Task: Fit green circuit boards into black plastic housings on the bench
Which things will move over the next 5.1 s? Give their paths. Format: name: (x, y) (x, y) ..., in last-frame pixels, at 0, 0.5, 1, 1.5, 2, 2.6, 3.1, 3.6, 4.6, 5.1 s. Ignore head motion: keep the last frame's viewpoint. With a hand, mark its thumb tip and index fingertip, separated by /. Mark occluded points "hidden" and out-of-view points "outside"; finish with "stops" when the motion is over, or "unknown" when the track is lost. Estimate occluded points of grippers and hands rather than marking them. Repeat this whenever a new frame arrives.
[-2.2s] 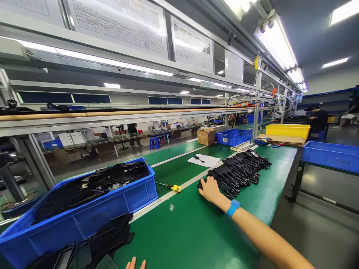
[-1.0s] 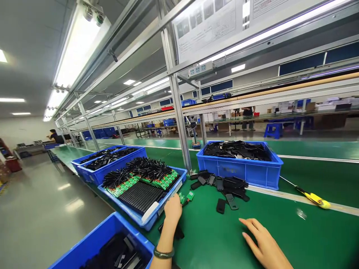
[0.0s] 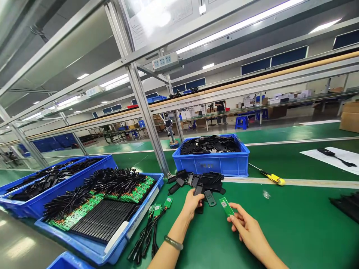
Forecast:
green circuit board with black cables: (226, 207) (223, 207) (220, 209) (219, 213) (218, 213) (217, 213) (224, 221) (224, 222) (225, 213) (223, 210)
black plastic housing base with loop: (198, 192) (216, 208) (215, 206) (215, 209) (213, 208) (215, 211) (221, 219) (221, 219) (223, 210) (220, 208)
black plastic housing cover: (210, 198) (210, 198) (210, 198) (210, 198) (210, 198) (210, 198) (210, 198) (210, 198) (220, 198) (229, 212)
left hand: (204, 195)/(202, 192) (221, 210)/(220, 202) (225, 214)/(221, 201) (220, 206)/(218, 205) (217, 207)/(215, 204) (220, 207)/(220, 206) (230, 225)/(233, 228) (230, 226)/(231, 229) (229, 218)/(234, 216) (235, 228)/(231, 214)
right hand: (229, 215)/(227, 205) (234, 215)/(225, 205) (232, 217)/(223, 209) (225, 221)/(233, 234) (225, 222)/(232, 236) (225, 219)/(234, 231) (229, 219)/(225, 219) (228, 217)/(228, 223) (217, 195)/(221, 199) (234, 201)/(236, 201)

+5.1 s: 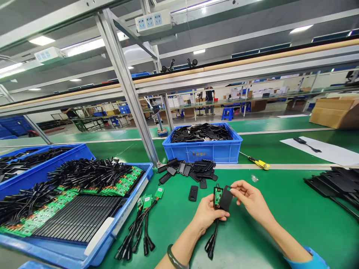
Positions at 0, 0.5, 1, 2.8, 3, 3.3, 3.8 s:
black plastic housing cover: (225, 199) (223, 202) (221, 197) (246, 190) stops
black plastic housing base with loop: hidden hidden hidden (184, 163) (188, 167) (197, 166) (232, 191)
left hand: (232, 214)/(226, 199) (235, 218)/(230, 202) (235, 216)/(223, 191) unknown
right hand: (231, 188)/(231, 188) (226, 191)/(228, 193) (221, 197)/(221, 188) (220, 195)/(222, 193) (221, 194)/(224, 192) (224, 186)/(223, 191) (236, 191)/(226, 179)

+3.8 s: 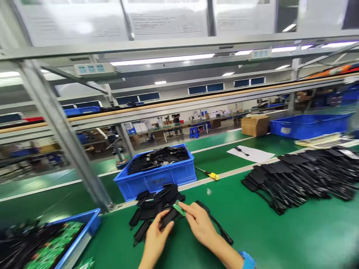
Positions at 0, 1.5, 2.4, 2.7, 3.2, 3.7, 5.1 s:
green circuit board with black cables: (179, 208) (170, 226) (169, 230) (169, 230) (174, 232) (177, 236) (177, 231)
black plastic housing base with loop: (168, 217) (163, 222) (147, 232) (148, 232) (160, 233) (163, 237) (164, 232)
left hand: (174, 221)/(170, 211) (172, 220)/(170, 216) (167, 224)/(165, 222) (167, 224)/(165, 222) (180, 231)/(180, 232) (180, 240)/(184, 238) (183, 239)/(180, 227)
right hand: (187, 213)/(179, 203) (179, 234)/(180, 228) (174, 237)/(183, 247) (175, 236)/(184, 244) (179, 228)/(177, 230) (180, 231)/(178, 234) (177, 198)/(181, 197)

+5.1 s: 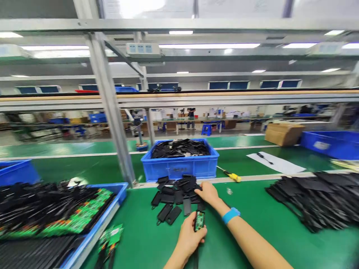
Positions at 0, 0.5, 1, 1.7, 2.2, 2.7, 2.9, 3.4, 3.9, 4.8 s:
green circuit board with black cables: (200, 220) (186, 208) (198, 213) hidden hidden hidden hidden hidden hidden hidden
black plastic housing base with loop: (199, 219) (186, 206) (197, 211) (203, 218) (204, 213) hidden hidden hidden hidden hidden
black plastic housing cover: (197, 188) (197, 208) (208, 211) (204, 219) (204, 213) (218, 208) (218, 207) (221, 209) stops
green circuit board with black cables: hidden hidden hidden hidden hidden hidden hidden (105, 244) (196, 215) (194, 214)
black plastic housing base with loop: hidden hidden hidden hidden hidden hidden hidden hidden (165, 214) (188, 214)
left hand: (208, 230)/(203, 217) (198, 211)/(193, 206) (208, 220)/(201, 208) (216, 233)/(210, 215) (218, 234)/(207, 206) (214, 238)/(202, 207) (205, 229)/(198, 203) (94, 259)/(95, 252) (162, 227)/(166, 206) (196, 220)/(192, 205)
right hand: (197, 190)/(200, 189) (201, 218)/(196, 212) (209, 207)/(205, 200) (207, 211)/(206, 207) (203, 215)/(202, 205) (218, 211)/(219, 197) (219, 211)/(221, 202) (206, 224)/(203, 214) (201, 224)/(196, 219) (207, 222)/(199, 209)

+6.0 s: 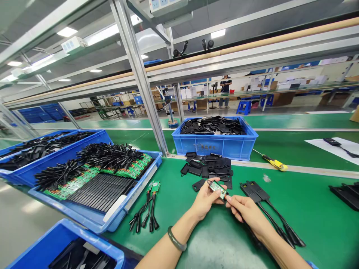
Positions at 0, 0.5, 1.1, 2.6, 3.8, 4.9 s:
green circuit board with black cables: (218, 190) (219, 189) (218, 189) (220, 196) (221, 196) (229, 206)
black plastic housing base with loop: (214, 187) (215, 186) (214, 187) (220, 195) (220, 194) (230, 204)
left hand: (222, 190)/(219, 181) (223, 193)/(219, 181) (223, 192)/(218, 183) (225, 196)/(224, 196) (227, 199)/(225, 200) (237, 228)/(241, 208)
right hand: (225, 195)/(227, 208) (224, 197)/(231, 208) (224, 198)/(234, 211) (228, 198)/(226, 199) (266, 175)/(265, 180) (226, 172)/(221, 167)

